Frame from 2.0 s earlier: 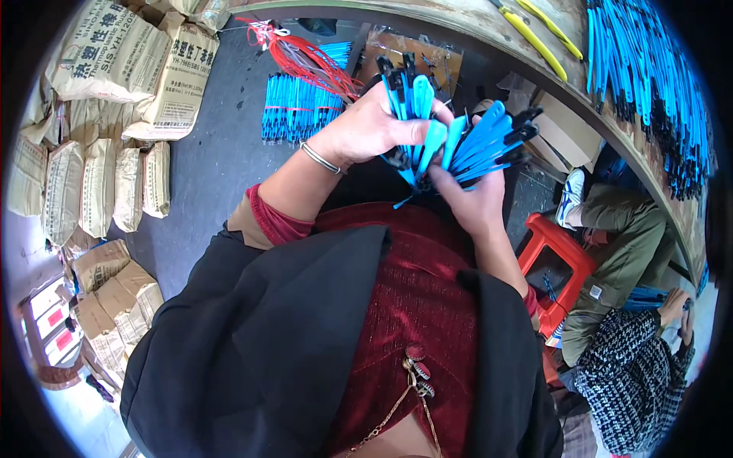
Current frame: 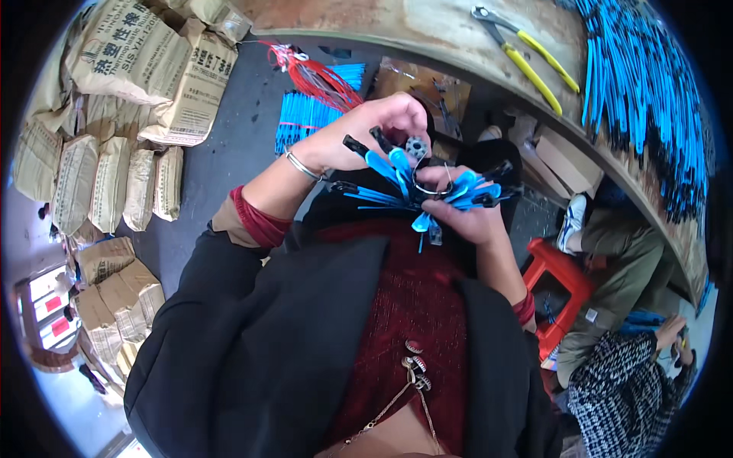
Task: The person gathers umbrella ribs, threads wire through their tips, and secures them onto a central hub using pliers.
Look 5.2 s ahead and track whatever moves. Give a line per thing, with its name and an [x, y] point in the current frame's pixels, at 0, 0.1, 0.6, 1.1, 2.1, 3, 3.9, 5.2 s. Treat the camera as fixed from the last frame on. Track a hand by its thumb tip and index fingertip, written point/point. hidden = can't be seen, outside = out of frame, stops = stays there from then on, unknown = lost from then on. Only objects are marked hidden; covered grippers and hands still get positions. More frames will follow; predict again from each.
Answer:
blue umbrella rib assembly with gray hub: [421, 181] [425, 195] [432, 198] [438, 192] [449, 176] [450, 191] [457, 208] [454, 208]
left hand: [409, 164]/[430, 135] [413, 173]/[436, 143] [426, 177]/[462, 152] [437, 180]/[464, 168] [441, 184]/[465, 160] [451, 190]/[461, 170] [456, 207]/[475, 182] [453, 203]/[475, 176]
right hand: [423, 210]/[423, 182] [427, 220]/[436, 198] [428, 218]/[442, 201] [432, 211]/[446, 186] [439, 196]/[458, 178] [463, 214]/[464, 201] [460, 211]/[477, 194] [459, 222]/[466, 183]

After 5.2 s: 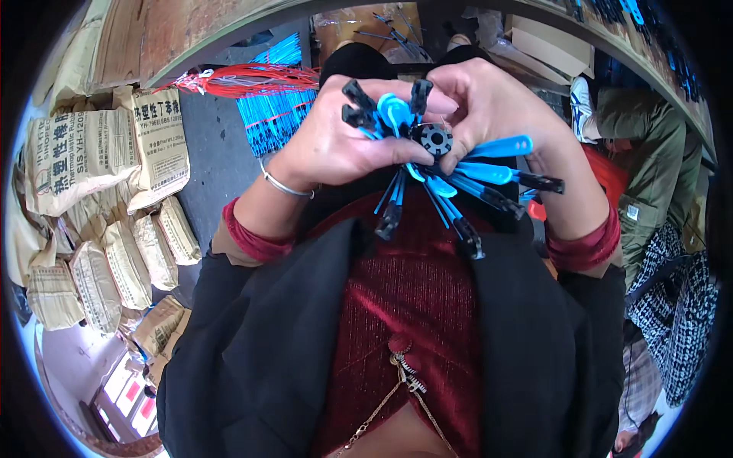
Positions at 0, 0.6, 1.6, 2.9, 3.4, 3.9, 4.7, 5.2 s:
blue umbrella rib assembly with gray hub: [428, 158] [432, 150] [413, 127] [417, 126] [408, 118] [428, 127] [425, 121] [436, 159]
yellow-handled pliers: outside outside outside outside outside [516, 160] [491, 157] [487, 219]
left hand: [423, 155]/[437, 109] [417, 131]/[445, 52] [418, 141]/[403, 97] [423, 142]/[416, 116] [421, 137]/[421, 106] [450, 160]/[442, 119] [451, 151]/[437, 102] [437, 203]/[455, 157]
right hand: [444, 171]/[433, 119] [436, 174]/[409, 115] [431, 139]/[439, 118] [495, 108]/[488, 88] outside [517, 164]/[527, 120] [515, 162]/[510, 128] [511, 266]/[455, 225]

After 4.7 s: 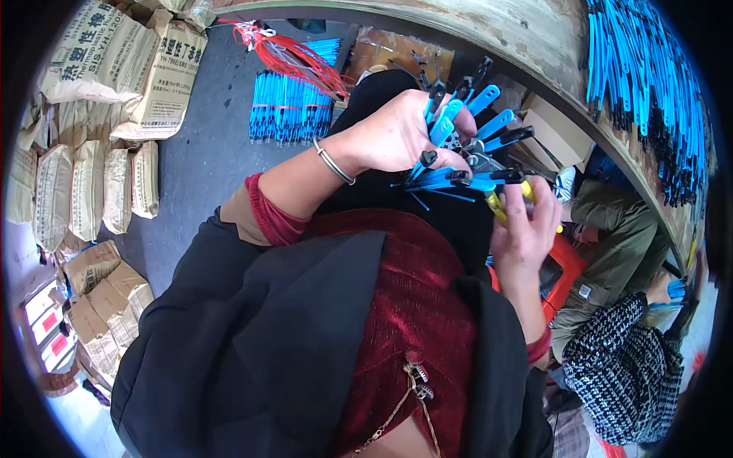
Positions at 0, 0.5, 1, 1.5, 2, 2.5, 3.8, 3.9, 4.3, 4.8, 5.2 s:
blue umbrella rib assembly with gray hub: [455, 147] [452, 179] [455, 160] [451, 157] [455, 151] [460, 145] outside outside outside outside outside
yellow-handled pliers: [499, 189] [479, 239] [477, 225] [476, 221] [482, 219] [498, 189] [587, 78] [573, 40] outside outside outside
left hand: [468, 176]/[468, 136] [443, 215]/[467, 183] [447, 196]/[466, 165] [442, 194]/[460, 166] [449, 190]/[461, 160] [462, 179]/[462, 148] unknown
right hand: [506, 205]/[515, 174] [484, 288]/[442, 244] [481, 281]/[449, 247] [486, 271]/[452, 233] [494, 263]/[454, 225] [499, 219]/[497, 178] [559, 131]/[561, 111] [548, 110]/[553, 85] [519, 41]/[532, 19] [547, 11]/[562, 13] [591, 32]/[605, 45]

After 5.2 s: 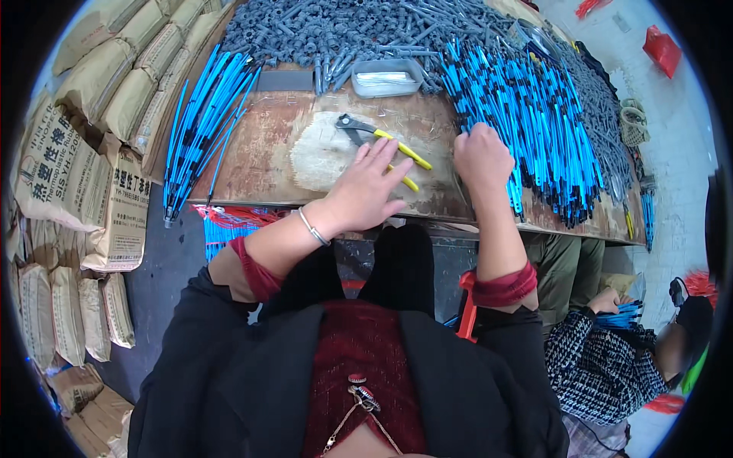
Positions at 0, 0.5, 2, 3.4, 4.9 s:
bunch of loose blue umbrella ribs: hidden [511, 40] [356, 177] [368, 174] [371, 181]
left hand: [400, 197]/[405, 161] [408, 165]/[405, 142] [346, 186]/[364, 177] [360, 140]/[376, 131] [362, 113]/[367, 111]
right hand: [463, 136]/[478, 140] [527, 70]/[534, 68] [537, 106]/[542, 100] [407, 175]/[419, 183] [514, 10]/[513, 2]

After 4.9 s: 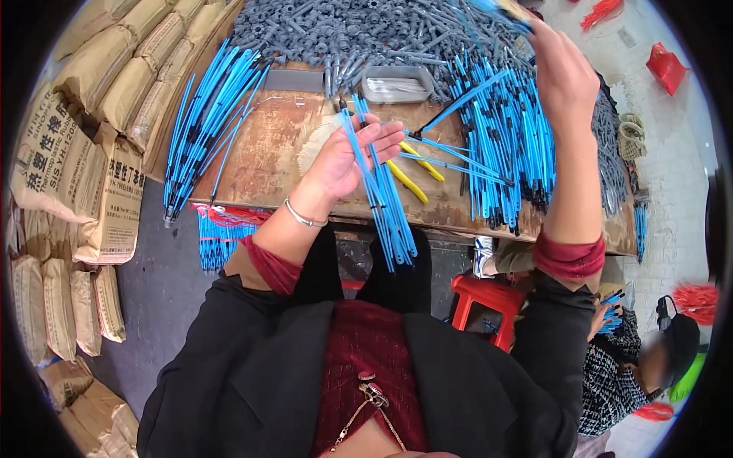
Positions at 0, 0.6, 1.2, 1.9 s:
bunch of loose blue umbrella ribs: [379, 189] [379, 188] [326, 180] [367, 194]
left hand: [374, 121]/[379, 119] [367, 138]/[378, 133] [330, 135]/[333, 108] [348, 106]/[369, 110]
right hand: [537, 35]/[536, 26] [424, 172]/[425, 172] [443, 42]/[445, 42] [378, 187]/[389, 193]

